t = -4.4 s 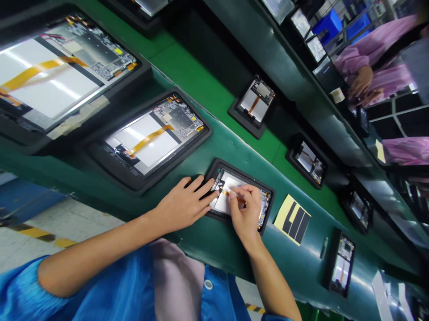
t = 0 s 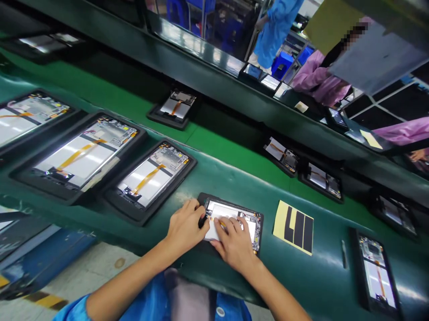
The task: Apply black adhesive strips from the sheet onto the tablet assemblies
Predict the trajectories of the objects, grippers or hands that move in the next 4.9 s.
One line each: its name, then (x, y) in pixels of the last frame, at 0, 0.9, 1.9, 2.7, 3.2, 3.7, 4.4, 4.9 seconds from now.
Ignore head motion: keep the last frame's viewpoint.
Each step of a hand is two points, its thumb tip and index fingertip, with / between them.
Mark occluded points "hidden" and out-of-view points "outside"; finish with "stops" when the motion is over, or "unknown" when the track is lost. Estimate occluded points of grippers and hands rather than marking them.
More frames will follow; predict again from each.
open tablet assembly in black tray: (231, 226) (229, 225) (229, 224) (226, 225) (222, 222) stops
black adhesive strip: hidden hidden hidden hidden hidden hidden (296, 232) (310, 230)
left hand: (205, 216)/(202, 219) (200, 233)/(208, 222) (198, 233)/(207, 222) (217, 225)/(224, 216) (280, 251)/(282, 238) (278, 248)/(280, 235) (277, 248)/(280, 236) (279, 237)/(285, 232)
right hand: (209, 240)/(212, 221) (207, 242)/(210, 222) (212, 238)/(210, 221) (280, 236)/(282, 222) (298, 231)/(293, 228) (295, 228)/(292, 230) (303, 231)/(302, 236) (316, 231)/(314, 236)

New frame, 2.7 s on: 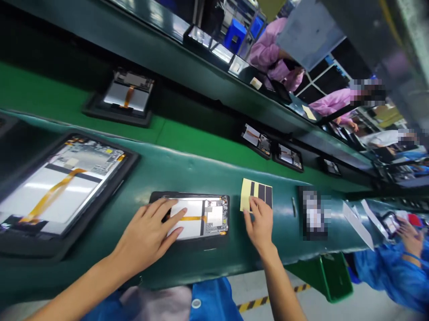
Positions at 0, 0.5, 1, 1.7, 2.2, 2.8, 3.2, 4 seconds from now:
black adhesive strip: hidden hidden hidden (259, 203) (268, 200) (161, 225) (169, 213) hidden
left hand: (177, 225)/(185, 212) (246, 225)/(248, 212) (245, 222)/(246, 210) (244, 223)/(246, 211) (244, 213)/(249, 207) (143, 202)/(156, 194) (140, 235)/(154, 224) (164, 242)/(173, 220)
right hand: (245, 212)/(245, 199) (260, 202)/(257, 201) (258, 200)/(256, 203) (264, 201)/(263, 205) (272, 199)/(271, 203) (162, 237)/(162, 239) (173, 217)/(172, 221) (179, 208)/(178, 212)

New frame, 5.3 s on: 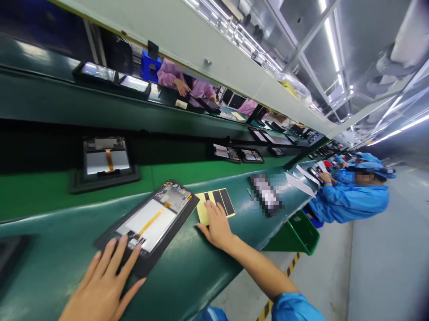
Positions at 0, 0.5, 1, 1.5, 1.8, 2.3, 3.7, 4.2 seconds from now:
open tablet assembly in black tray: (153, 223) (194, 162) (193, 168) stops
open tablet assembly in black tray: (106, 160) (106, 160) (129, 164) (122, 269) (84, 299) (74, 309) (68, 306) (71, 298)
left hand: (141, 274)/(141, 246) (170, 185)/(173, 173) (138, 187)/(139, 189) outside outside/(41, 306) (91, 285)/(88, 287) (94, 307)/(102, 280) (93, 306)/(100, 278)
right hand: (198, 225)/(203, 202) (217, 220)/(223, 203) (218, 219)/(226, 203) (217, 220)/(220, 205) (181, 244)/(178, 223) (119, 288)/(88, 278) (115, 298)/(82, 288) (117, 292)/(83, 283)

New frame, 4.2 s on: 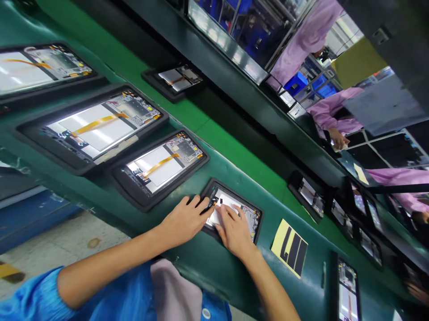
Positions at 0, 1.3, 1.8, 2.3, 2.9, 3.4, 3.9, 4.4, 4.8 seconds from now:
open tablet assembly in black tray: (231, 214) (230, 214) (228, 215) (227, 213) (229, 212) (258, 183) (317, 187) stops
open tablet assembly in black tray: (177, 79) (177, 79) (177, 79) (177, 79) (177, 79) (177, 79) (213, 106) (232, 121) (266, 197)
left hand: (206, 217)/(214, 206) (205, 219)/(213, 207) (202, 219)/(211, 210) (203, 222)/(210, 211) (208, 217)/(216, 204) (205, 186)/(209, 178) unknown
right hand: (217, 224)/(218, 204) (219, 224)/(221, 203) (219, 207)/(217, 210) (219, 203)/(216, 205) (227, 221)/(227, 212) (256, 201)/(256, 200) (251, 221)/(252, 211) (244, 236)/(244, 228) (263, 246)/(266, 237)

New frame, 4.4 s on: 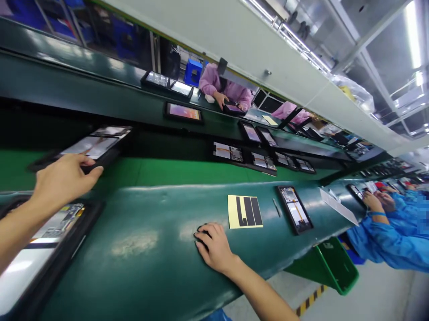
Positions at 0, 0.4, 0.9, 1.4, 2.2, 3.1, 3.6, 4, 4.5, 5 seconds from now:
open tablet assembly in black tray: (90, 149) (166, 207) (153, 259) (152, 260) (155, 256) (158, 254) (156, 254) (159, 251) (158, 256) (167, 250)
left hand: (102, 165)/(94, 165) (130, 248)/(133, 244) (114, 298)/(125, 291) (146, 255)/(144, 259) (138, 281)/(153, 257) (141, 281)/(153, 257) (143, 280)/(152, 257) (142, 280)/(150, 258) (140, 280)/(152, 256) (206, 254)/(208, 238)
right hand: (199, 243)/(195, 236) (213, 240)/(209, 231) (162, 273)/(154, 262) (161, 270)/(157, 254) (159, 272)/(155, 254) (158, 278)/(149, 256) (161, 273)/(153, 256) (161, 276)/(153, 257) (174, 263)/(163, 251) (250, 216)/(249, 218)

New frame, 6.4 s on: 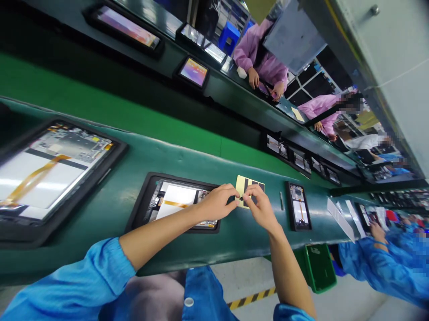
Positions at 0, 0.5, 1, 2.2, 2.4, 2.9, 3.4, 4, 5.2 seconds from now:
open tablet assembly in black tray: (178, 203) (178, 203) (178, 203) (175, 207) (173, 210) (197, 158) (217, 129) stops
open tablet assembly in black tray: (44, 174) (44, 174) (44, 174) (44, 174) (44, 174) (45, 179) (84, 185) (192, 210) (191, 210)
black adhesive strip: (241, 198) (210, 187) (185, 186) hidden hidden hidden hidden hidden hidden
left hand: (237, 202)/(239, 201) (207, 196)/(207, 202) (172, 189)/(175, 198) (154, 223)/(162, 204) (156, 223)/(162, 202) (80, 199)/(80, 195) (105, 212)/(102, 220) (172, 240)/(168, 244) (161, 221)/(170, 209)
right hand: (244, 195)/(244, 200) (217, 185)/(215, 184) (193, 183)/(195, 189) (169, 199)/(169, 188) (175, 223)/(174, 211) (195, 177)/(195, 173) (194, 185)/(193, 179) (180, 209)/(174, 205) (180, 210)/(174, 212)

